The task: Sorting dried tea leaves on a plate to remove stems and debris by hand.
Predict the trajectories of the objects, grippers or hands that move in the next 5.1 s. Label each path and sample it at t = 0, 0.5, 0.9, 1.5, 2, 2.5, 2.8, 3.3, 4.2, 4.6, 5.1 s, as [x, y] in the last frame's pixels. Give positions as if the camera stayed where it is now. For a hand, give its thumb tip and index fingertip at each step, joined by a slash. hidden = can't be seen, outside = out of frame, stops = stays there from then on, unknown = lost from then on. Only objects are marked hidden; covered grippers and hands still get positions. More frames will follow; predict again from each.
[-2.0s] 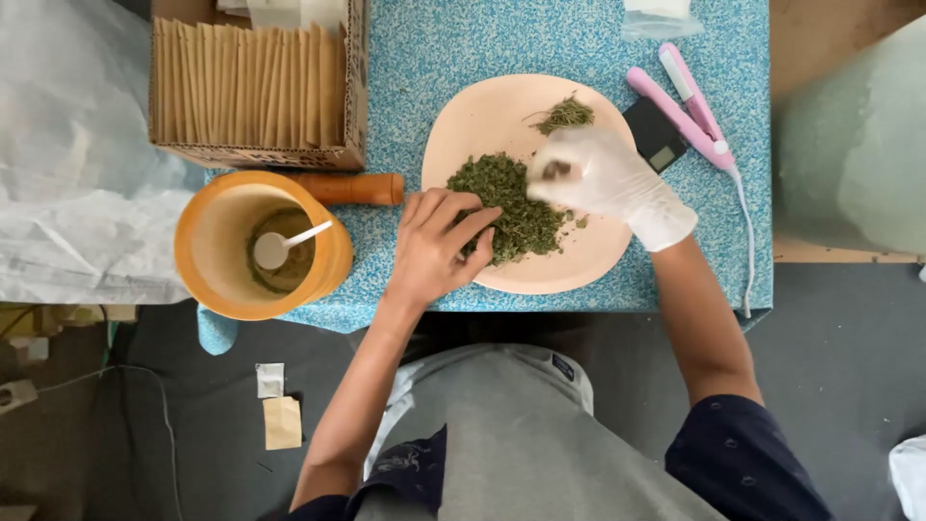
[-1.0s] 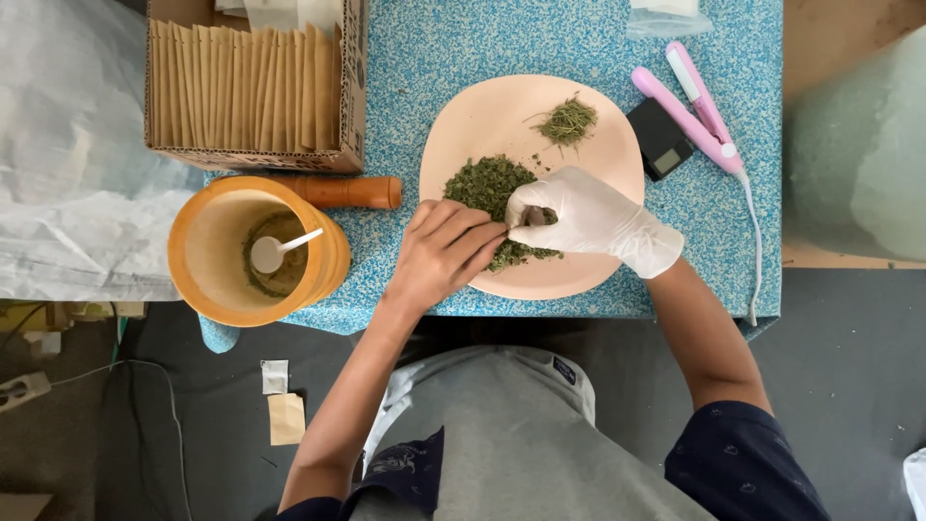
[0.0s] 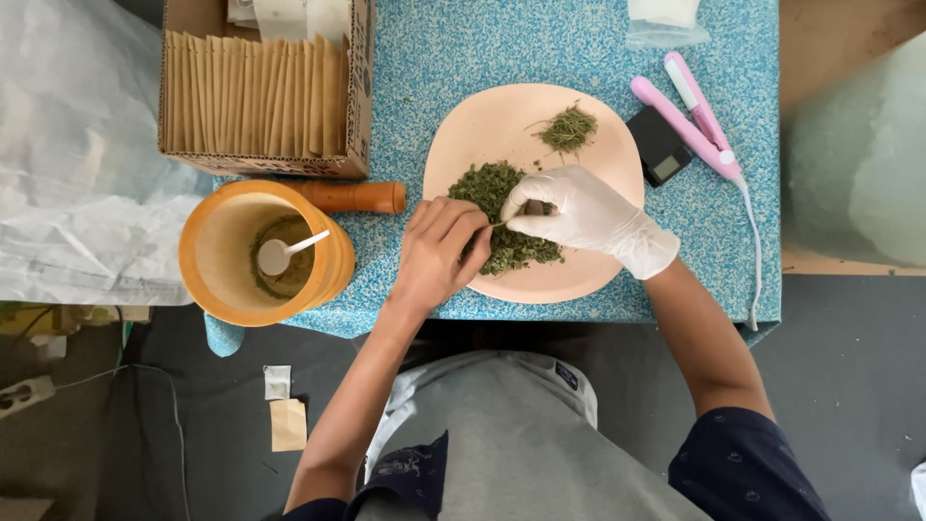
thin dried tea stem: [498, 223] [588, 115] [585, 122] hidden hidden hidden hidden hidden hidden hidden hidden
thin dried tea stem: hidden hidden hidden hidden hidden [489, 209] [485, 208] [492, 208] [574, 116] [580, 113] hidden
left hand: [490, 227]/[488, 227] [483, 224]/[484, 212] [463, 233]/[485, 216] [474, 214]/[483, 198] [474, 208]/[478, 203] [485, 216]/[486, 210] [478, 215]/[481, 215] [481, 223]/[484, 225] [484, 227]/[470, 234] [480, 228]/[468, 235] [502, 244]/[500, 227]
right hand: [509, 220]/[505, 219] [602, 116]/[591, 111] [601, 118]/[587, 119] [536, 155]/[518, 171] [492, 204]/[501, 201] [492, 206]/[505, 205] [489, 207]/[500, 204] [495, 204]/[505, 208] [575, 108]/[578, 128] [586, 109]/[586, 109] [540, 161]/[540, 162]

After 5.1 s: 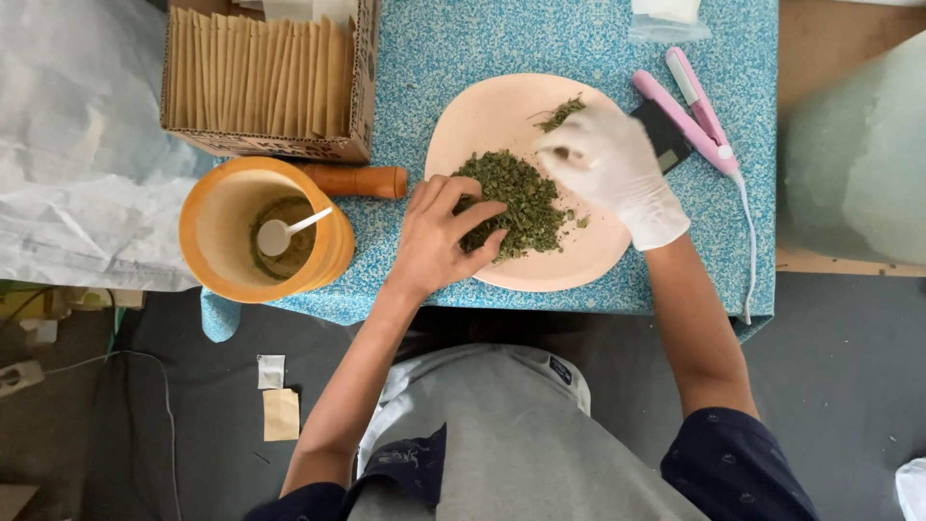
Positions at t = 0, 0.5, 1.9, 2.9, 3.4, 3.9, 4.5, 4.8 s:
thin dried tea stem: hidden hidden [498, 197] [495, 206] [489, 202] [489, 203] [580, 113] [582, 110]
left hand: [501, 228]/[500, 212] [465, 199]/[479, 189] [480, 196]/[490, 192] [488, 206]/[492, 204] [464, 202]/[475, 199] [477, 207]/[487, 205] [470, 204]/[479, 195] [475, 206]/[478, 196]
right hand: [541, 148]/[541, 149] [518, 253]/[501, 243] [507, 202]/[507, 193] [497, 204]/[501, 199] [497, 200]/[501, 194] [489, 207]/[493, 197] [577, 119]/[588, 113] [587, 118]/[594, 115]

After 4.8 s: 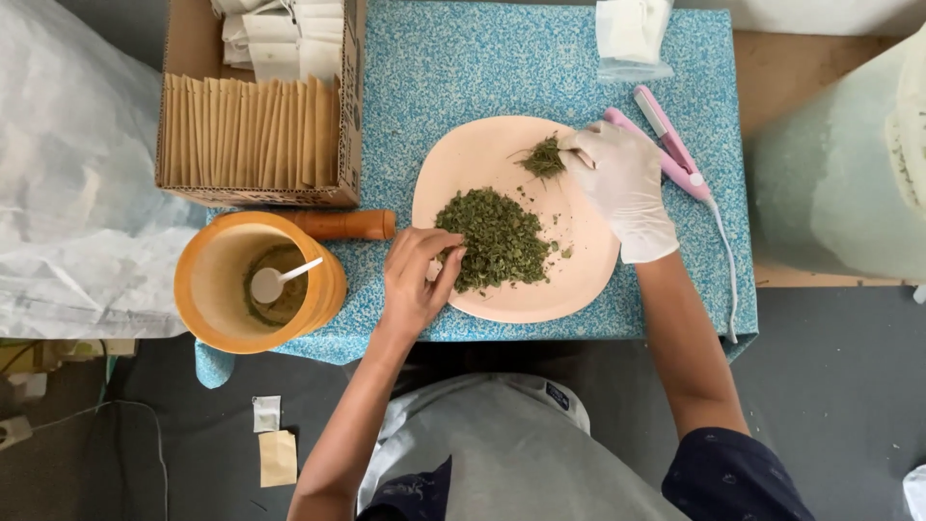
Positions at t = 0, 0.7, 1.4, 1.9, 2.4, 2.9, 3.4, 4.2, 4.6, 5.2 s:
left hand: [461, 246]/[463, 237] [468, 246]/[456, 240] [465, 242]/[457, 230] [467, 251]/[465, 244] [468, 250]/[468, 245] [475, 250]/[481, 233] [480, 245]/[481, 236] [484, 252]/[484, 243] [480, 250]/[481, 239] [471, 245]/[474, 245]
right hand: [564, 156]/[570, 153] [489, 236]/[467, 234] [508, 187]/[518, 195] [564, 142]/[560, 143] [568, 146]/[560, 145] [573, 132]/[564, 139] [496, 254]/[497, 231] [496, 240]/[500, 236] stops

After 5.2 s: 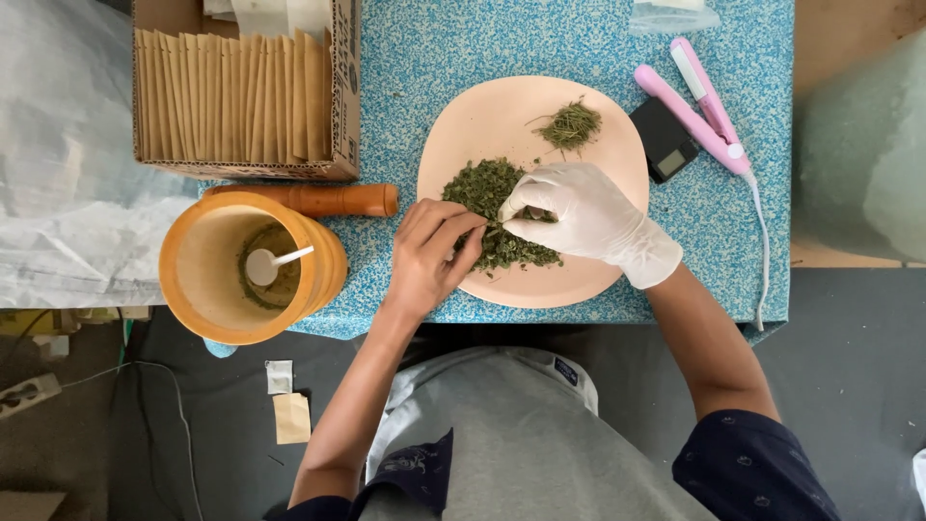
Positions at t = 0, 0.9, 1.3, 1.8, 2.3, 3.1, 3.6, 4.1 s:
thin dried tea stem: [496, 221] [507, 202] [502, 200] [502, 205] [545, 137] hidden hidden hidden
right hand: [505, 218]/[507, 215] [509, 201]/[516, 194] [506, 197]/[509, 201] [513, 202]/[507, 202] [550, 140]/[552, 142] [599, 101]/[597, 88] [476, 232]/[482, 207] [480, 214]/[498, 210]

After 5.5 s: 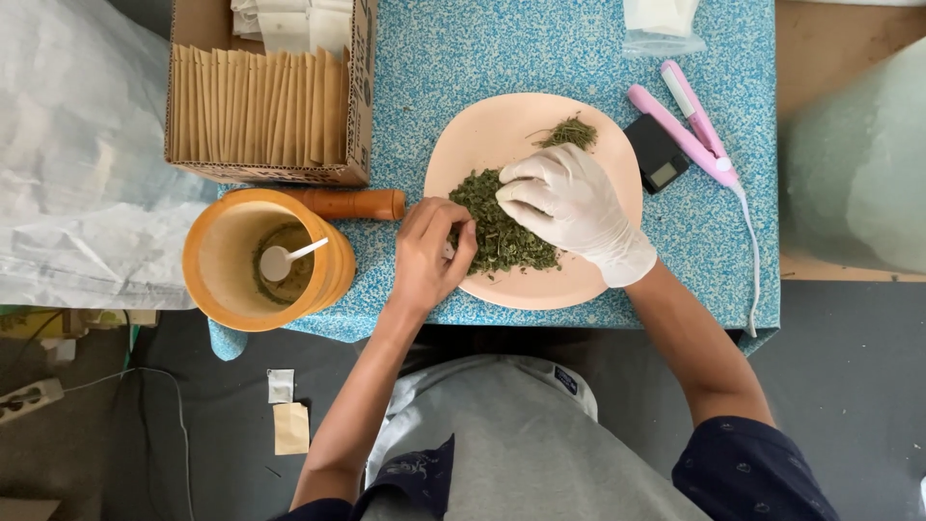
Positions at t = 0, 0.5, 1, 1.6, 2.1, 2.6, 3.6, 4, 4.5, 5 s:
thin dried tea stem: [498, 191] [581, 130] [585, 127] hidden hidden hidden hidden hidden hidden hidden
left hand: [470, 219]/[472, 222] [487, 235]/[483, 232] [482, 233]/[481, 230] [492, 235]/[494, 220] [489, 231]/[492, 219] [491, 231]/[495, 223] [488, 229]/[490, 232] [483, 224]/[484, 225] stops
right hand: [496, 199]/[507, 197] [583, 125]/[585, 131] [594, 120]/[587, 126] [517, 198]/[532, 190] [518, 225]/[527, 211] [515, 220]/[525, 215] [507, 236]/[509, 229] [512, 227]/[506, 223] [514, 220]/[498, 212] [522, 253]/[527, 229]

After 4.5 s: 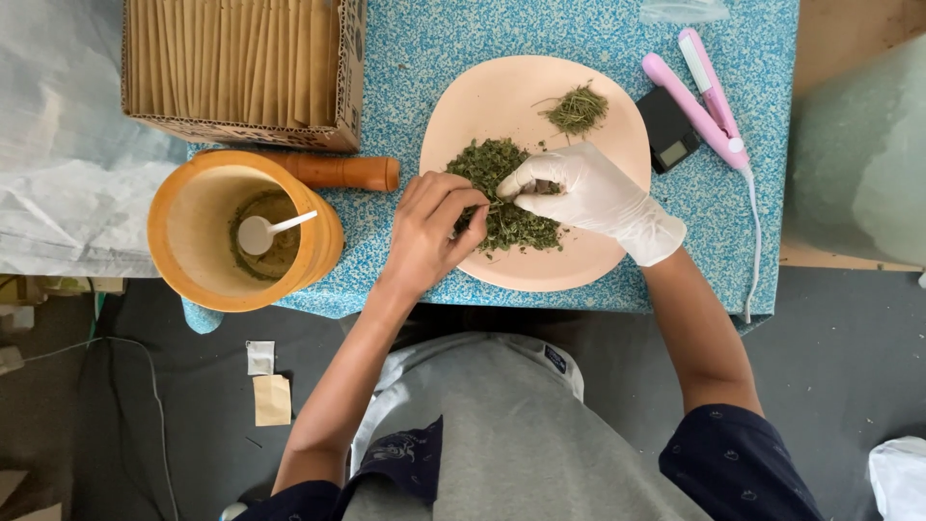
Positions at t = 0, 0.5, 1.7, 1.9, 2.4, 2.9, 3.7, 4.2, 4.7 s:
left hand: [485, 205]/[484, 204] [482, 203]/[483, 204] [480, 206]/[484, 205] [476, 204]/[482, 203] [492, 220]/[483, 190] [479, 201]/[482, 201] [482, 201]/[479, 188] stops
right hand: [516, 199]/[500, 191] [524, 236]/[529, 210] [495, 204]/[495, 197] [492, 207]/[496, 197] [494, 199]/[495, 189] [499, 187]/[502, 183] stops

